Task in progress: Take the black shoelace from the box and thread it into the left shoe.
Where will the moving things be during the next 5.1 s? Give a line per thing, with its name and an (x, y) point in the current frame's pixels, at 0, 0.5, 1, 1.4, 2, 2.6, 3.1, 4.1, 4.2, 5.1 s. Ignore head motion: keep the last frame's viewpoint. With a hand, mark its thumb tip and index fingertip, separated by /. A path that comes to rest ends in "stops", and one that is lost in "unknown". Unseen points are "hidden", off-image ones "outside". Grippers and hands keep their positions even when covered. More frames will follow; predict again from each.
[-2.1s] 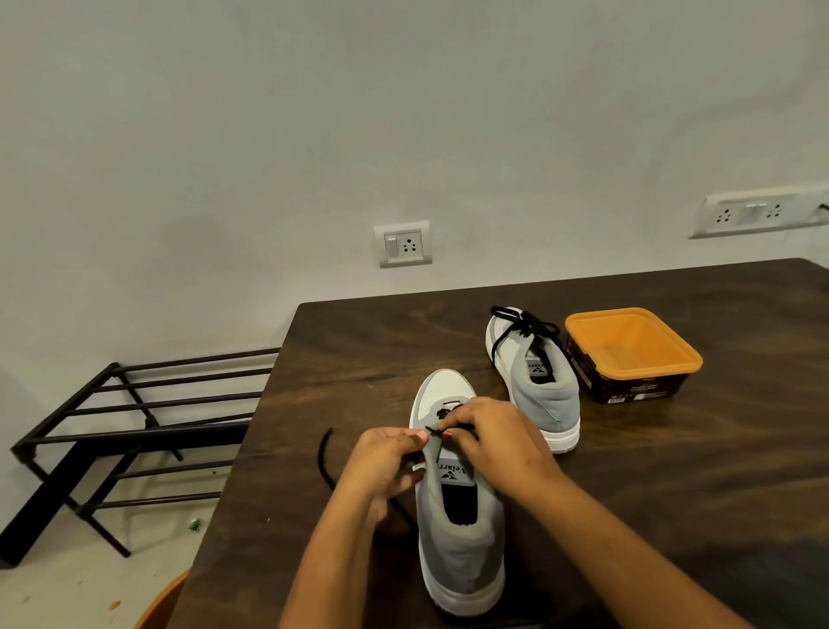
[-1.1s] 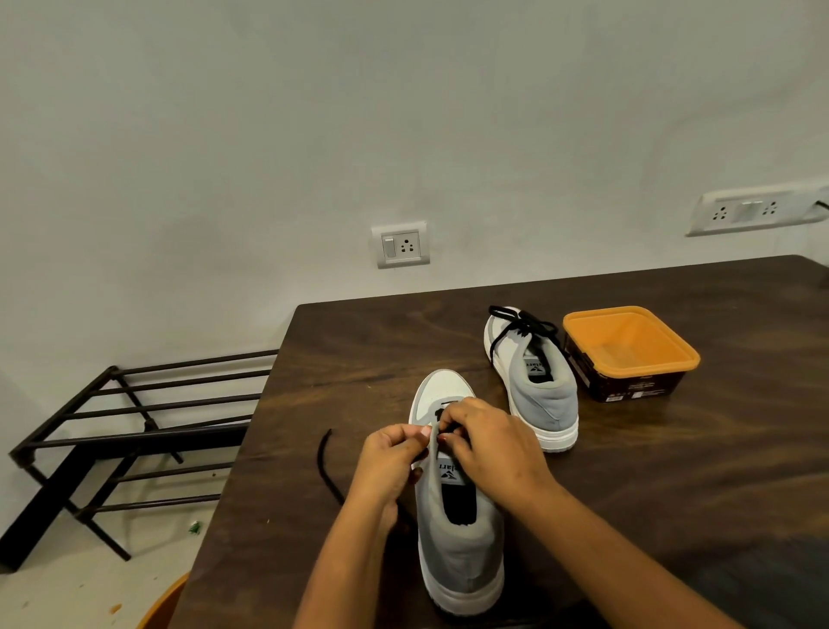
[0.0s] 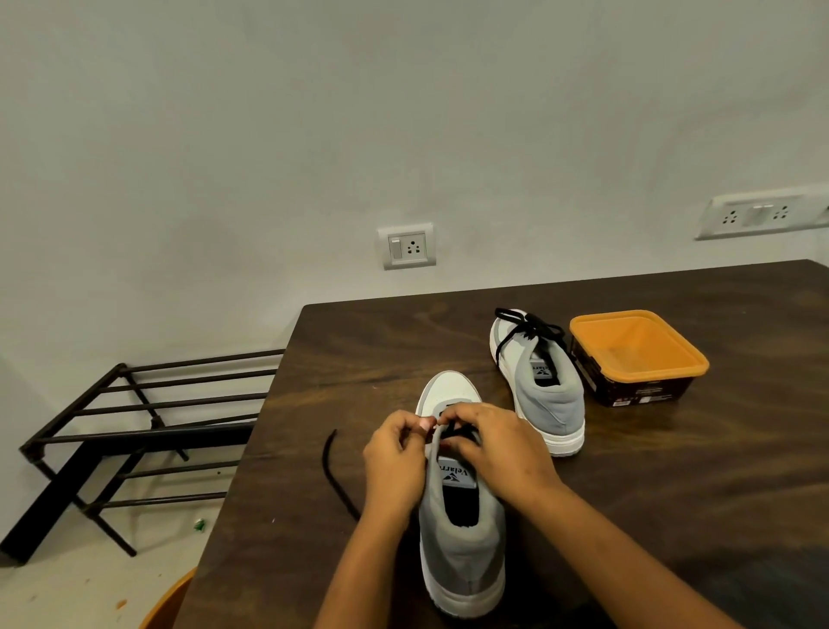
grey and white sneaker: (459, 494) (460, 495) (461, 494) (460, 494) (461, 498) (466, 492) (466, 492) (480, 492) (480, 493) (472, 493)
black shoelace: (440, 425) (415, 435) (435, 427) (413, 432) (445, 426) (398, 464) (441, 432) (467, 417) (467, 418) (481, 424)
left hand: (422, 423)/(435, 430) (341, 400)/(349, 415) (420, 411)/(433, 425) (295, 381)/(307, 387) (422, 434)/(423, 438) (364, 365)/(330, 334) (397, 398)/(377, 361) (471, 433)/(464, 409) (467, 434)/(464, 415) (469, 429)/(445, 395)
right hand: (444, 435)/(435, 416) (456, 433)/(443, 420) (448, 436)/(438, 412) (469, 443)/(438, 420) (463, 432)/(455, 413) (393, 410)/(373, 421) (475, 381)/(459, 390) (481, 438)/(480, 441) (479, 438)/(479, 440) (649, 320)/(649, 317)

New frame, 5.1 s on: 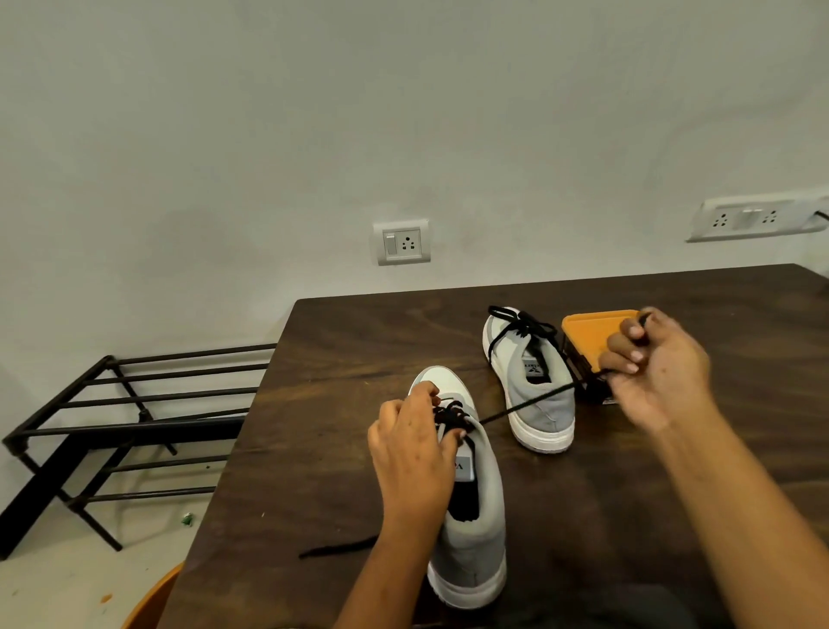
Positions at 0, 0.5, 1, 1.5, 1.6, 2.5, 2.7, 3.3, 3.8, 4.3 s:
black shoelace: (473, 420) (464, 418) (470, 421) (459, 416) stops
left hand: (461, 425)/(437, 390) (459, 424)/(416, 390) (449, 425)/(439, 415) (449, 426)/(447, 415) (459, 426)/(446, 416) (449, 385)/(471, 385) (441, 372)/(463, 374) (447, 370)/(449, 388) (440, 378)/(444, 386) (441, 373)/(449, 384)
right hand: (640, 319)/(640, 316) (506, 370)/(509, 397) (593, 315)/(577, 335) (481, 430)/(471, 436) (492, 415)/(486, 430) (479, 346)/(460, 369) (470, 341)/(456, 357) (468, 345)/(444, 336) (437, 401)/(424, 386) (445, 371)/(430, 369)

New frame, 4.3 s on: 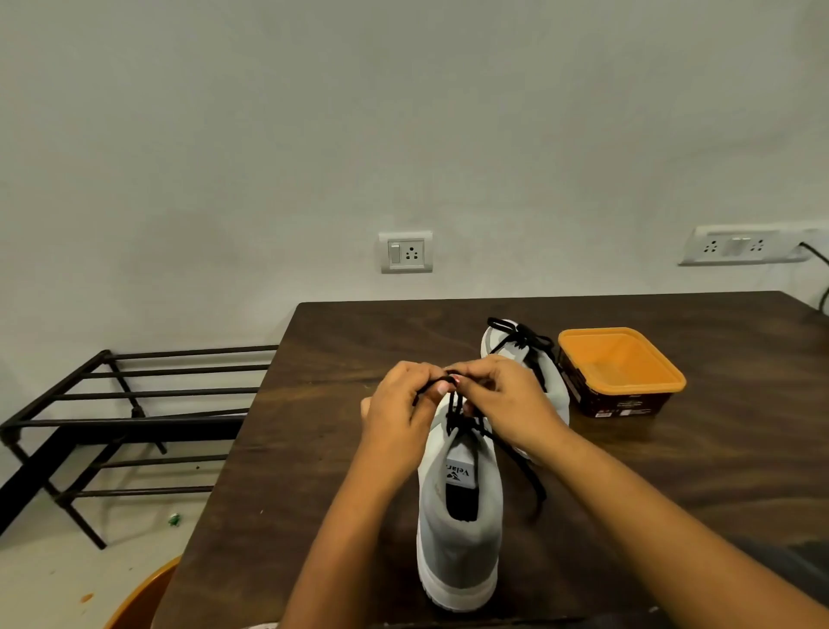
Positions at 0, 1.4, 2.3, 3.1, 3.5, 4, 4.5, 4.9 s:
black shoelace: (460, 416) (466, 415) (470, 417) stops
left hand: (446, 377)/(452, 389) (439, 365)/(437, 389) (443, 373)/(442, 393) (317, 438)/(291, 451) (454, 438)/(454, 444) (433, 433)/(432, 452) (446, 365)/(465, 383) (470, 385)/(472, 365)
right hand: (448, 376)/(433, 374) (473, 396)/(456, 356) (463, 361)/(449, 360) (587, 388)/(562, 367) (486, 436)/(498, 447) (496, 418)/(509, 442) (490, 348)/(475, 367) (465, 384)/(465, 378)

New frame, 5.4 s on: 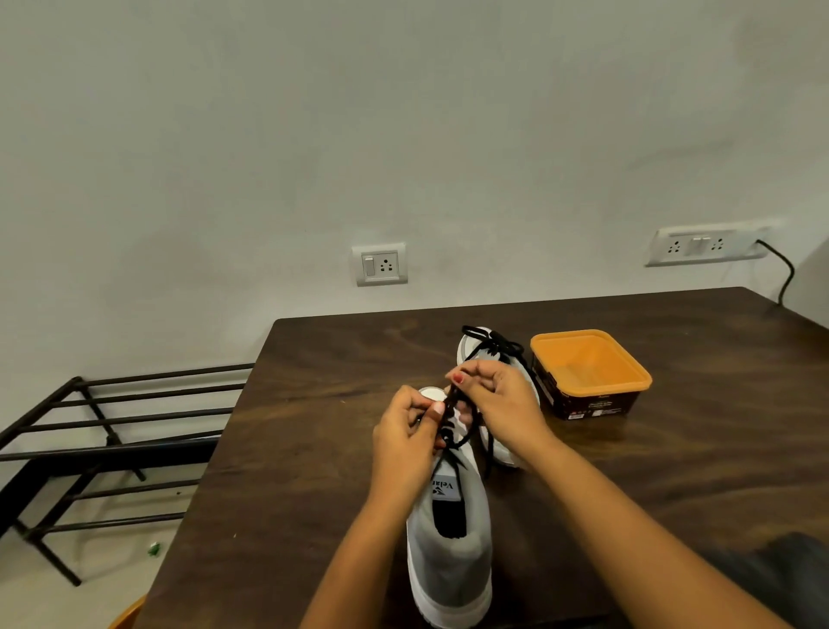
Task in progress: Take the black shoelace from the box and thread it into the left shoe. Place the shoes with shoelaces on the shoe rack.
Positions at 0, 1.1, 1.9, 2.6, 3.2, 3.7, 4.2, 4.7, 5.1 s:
grey and white sneaker: (448, 507) (448, 507) (448, 507) (448, 507) (448, 507) (448, 507) (451, 512) (459, 521) (463, 540)
grey and white laced sneaker: (500, 370) (500, 370) (500, 370) (500, 370) (500, 370) (500, 370) (521, 399) (565, 504) (586, 557)
black shoelace: (449, 427) (445, 435) (444, 435) (448, 436) (440, 442) (436, 438) (442, 433) stops
left hand: (436, 402)/(436, 416) (439, 408)/(452, 400) (428, 406)/(439, 408) (396, 456)/(398, 459) (321, 470)/(339, 451) (368, 382)/(365, 391) (468, 478)/(435, 430) (484, 522)/(459, 463) (482, 520)/(457, 449)
right hand: (455, 375)/(444, 379) (436, 403)/(423, 388) (440, 401)/(430, 398) (534, 379)/(520, 391) (530, 391)/(527, 416) (485, 362)/(490, 391) (491, 416)/(498, 382) (495, 489)/(497, 473) (499, 519)/(500, 478)

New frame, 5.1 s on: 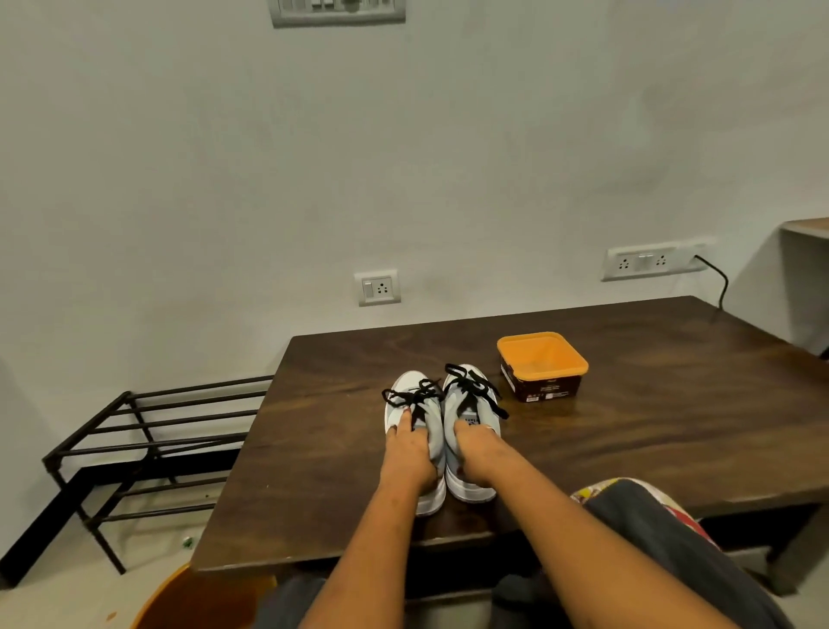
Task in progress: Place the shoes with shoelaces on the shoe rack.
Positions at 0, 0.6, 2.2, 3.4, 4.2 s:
grey and white sneaker: (413, 437) (399, 346) (314, 333) (191, 372) (200, 375)
grey and white laced sneaker: (471, 427) (435, 327) (345, 305) (219, 351) (226, 352)
left hand: (442, 455)/(426, 410) (419, 368)/(412, 353) (315, 366)/(319, 370) (195, 393)/(203, 394) (211, 423)/(214, 404)
right hand: (459, 461)/(461, 435) (426, 371)/(409, 350) (322, 363)/(325, 369) (197, 408)/(198, 399) (210, 408)/(208, 380)

